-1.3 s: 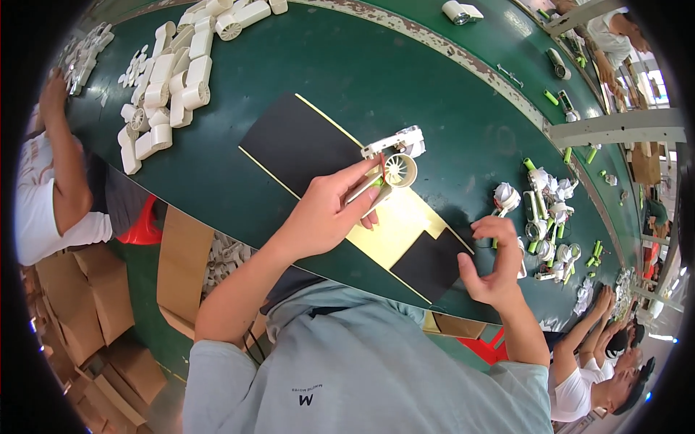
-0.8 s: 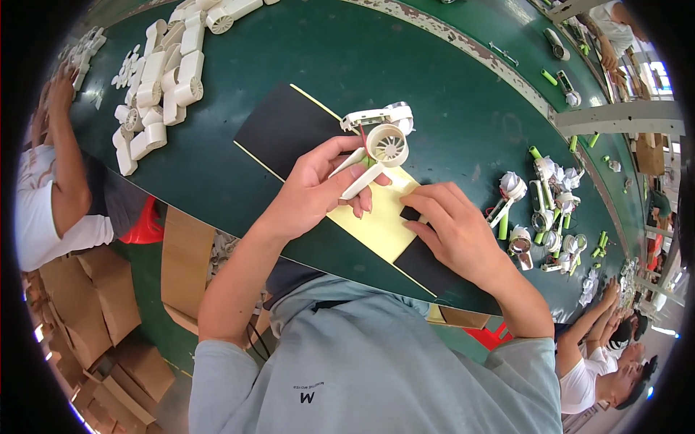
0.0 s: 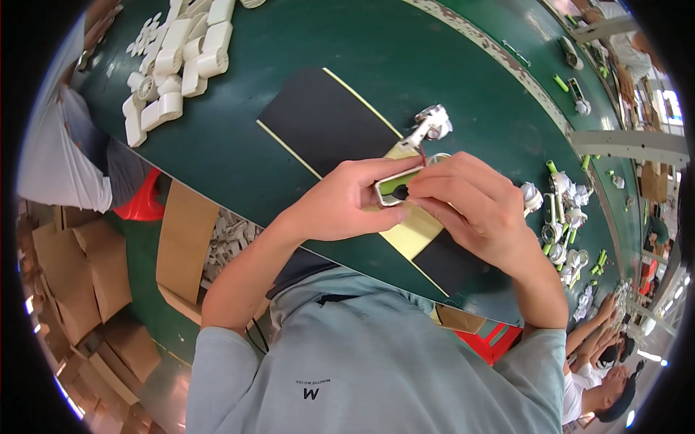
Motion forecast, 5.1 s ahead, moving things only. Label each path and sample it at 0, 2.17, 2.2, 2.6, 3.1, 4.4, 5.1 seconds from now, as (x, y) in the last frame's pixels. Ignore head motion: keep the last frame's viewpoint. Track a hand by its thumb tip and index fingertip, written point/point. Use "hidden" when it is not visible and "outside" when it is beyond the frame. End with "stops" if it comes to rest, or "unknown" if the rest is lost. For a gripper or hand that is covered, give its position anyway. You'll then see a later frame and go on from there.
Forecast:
white fan housing: (408, 182) (412, 201) (412, 201) (401, 198) (401, 205) (403, 198) (409, 210)
fan motor cover with green battery: (427, 128) (428, 183) (427, 182) (414, 186) (418, 186) (426, 183) (433, 200)
left hand: (403, 211)/(421, 158) (427, 220)/(418, 201) (428, 216)/(419, 197) (418, 207)/(410, 191) (416, 219)/(415, 186) (414, 193)/(418, 175) (425, 224)/(434, 190)
right hand: (424, 204)/(422, 191) (450, 195)/(456, 174) (448, 196)/(454, 175) (436, 212)/(440, 181) (446, 213)/(444, 180) (447, 213)/(453, 182) (465, 216)/(457, 177)

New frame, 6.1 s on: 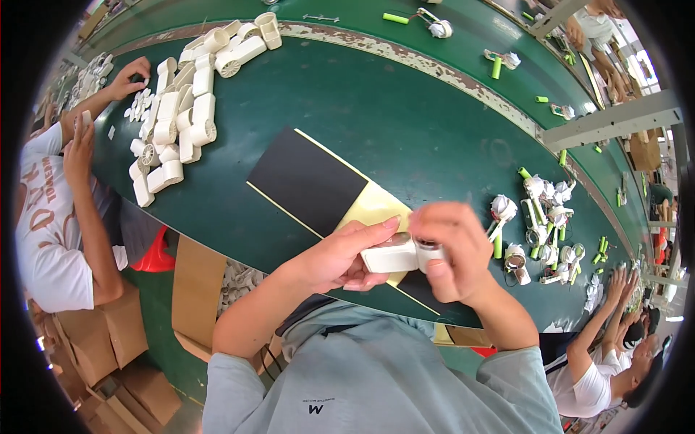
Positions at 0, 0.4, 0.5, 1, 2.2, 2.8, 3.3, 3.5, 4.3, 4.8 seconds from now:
white fan housing: (402, 257) (421, 260) (417, 264) (416, 254) (480, 33) (480, 33) (480, 33) (480, 33) hidden hidden
white fan housing: hidden hidden hidden hidden (267, 98) (282, 104) (376, 240) (378, 238) (395, 238) (395, 220)
fan motor cover with green battery: (502, 60) (502, 60) (502, 60) (502, 60) (457, 35) (474, 51) (429, 228) (428, 233) (391, 198) (387, 181)
left hand: (392, 213)/(398, 264) (424, 277)/(420, 238) (421, 281)/(417, 243) (426, 277)/(421, 235) (291, 93)/(281, 71) (296, 108)/(283, 75) (366, 222)/(389, 203) (379, 246)/(378, 206) (391, 240)/(401, 229) (389, 233)/(397, 209)
right hand: (434, 247)/(420, 223) (475, 227)/(442, 228) (476, 230)/(441, 232) (468, 221)/(446, 223) (459, 48)/(468, 31) (470, 70)/(475, 43) (439, 245)/(445, 218) (439, 254)/(437, 250) (444, 227)/(449, 210) (439, 274)/(435, 261)

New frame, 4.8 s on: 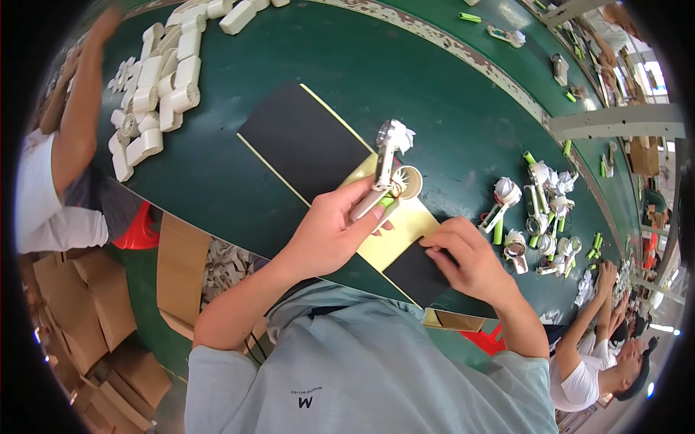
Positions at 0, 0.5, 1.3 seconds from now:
white fan housing: (391, 195) (392, 196) (395, 181)
fan motor cover with green battery: (389, 151) (390, 155) (404, 136)
small black foam pad: hidden (434, 253) (409, 227)
left hand: (384, 210)/(394, 183) (386, 208)/(398, 191) (376, 194)/(390, 166)
right hand: (435, 257)/(432, 243) (447, 252)/(450, 240) (419, 244)/(416, 221)

